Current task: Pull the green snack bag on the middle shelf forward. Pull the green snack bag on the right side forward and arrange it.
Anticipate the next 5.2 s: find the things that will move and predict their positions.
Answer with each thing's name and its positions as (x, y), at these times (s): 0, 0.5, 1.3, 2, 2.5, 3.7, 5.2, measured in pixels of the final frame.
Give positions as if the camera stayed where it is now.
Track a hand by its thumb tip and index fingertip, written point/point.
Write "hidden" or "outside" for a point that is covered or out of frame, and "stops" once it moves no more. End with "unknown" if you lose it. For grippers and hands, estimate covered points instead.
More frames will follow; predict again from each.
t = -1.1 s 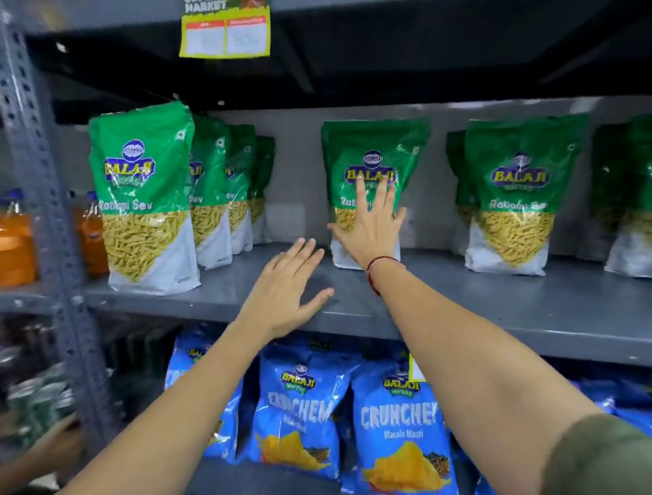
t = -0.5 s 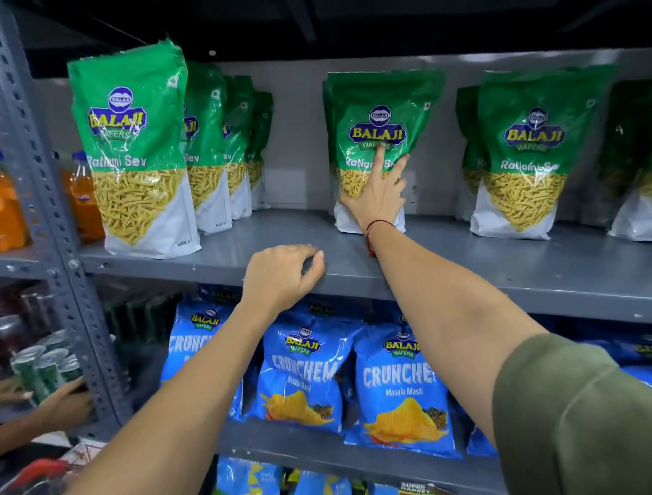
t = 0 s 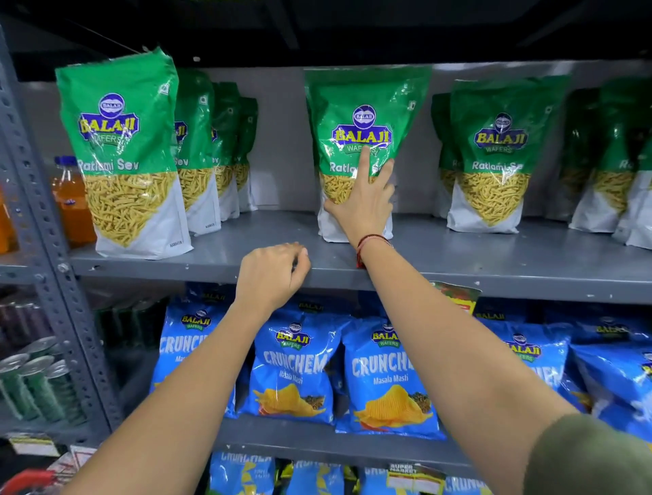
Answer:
green Balaji Ratlami Sev bag: (496, 156) (496, 156) (496, 156) (496, 156) (496, 156) (495, 154) (608, 155)
left hand: (302, 249)/(297, 260) (295, 249)/(293, 259) (295, 248)/(300, 250) (322, 248)/(304, 225) (320, 245)/(309, 234) (527, 255)/(491, 270) (495, 266)/(479, 276)
right hand: (324, 197)/(368, 147) (317, 207)/(371, 144) (319, 209)/(369, 162) (357, 212)/(391, 192) (358, 230)/(389, 202) (458, 195)/(505, 151) (556, 216)/outside

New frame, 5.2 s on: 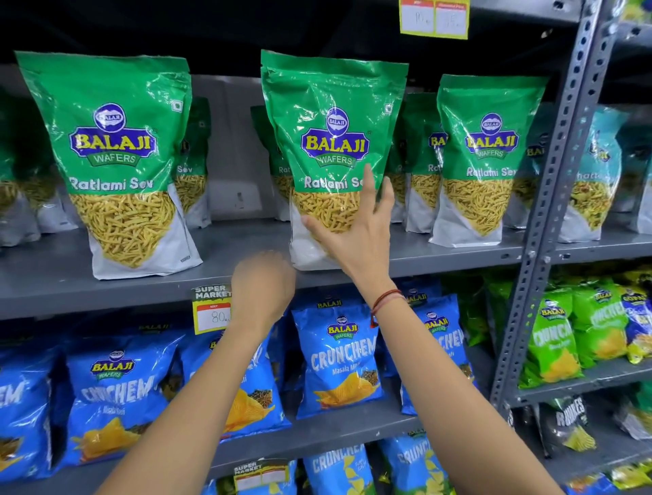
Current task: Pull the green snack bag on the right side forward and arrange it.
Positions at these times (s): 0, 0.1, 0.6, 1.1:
left hand: (280, 263)/(276, 273) (281, 264)/(277, 273) (317, 262)/(298, 234) (308, 251)/(297, 238)
right hand: (303, 216)/(366, 165) (316, 221)/(382, 178) (343, 235)/(347, 210) (333, 225)/(340, 204)

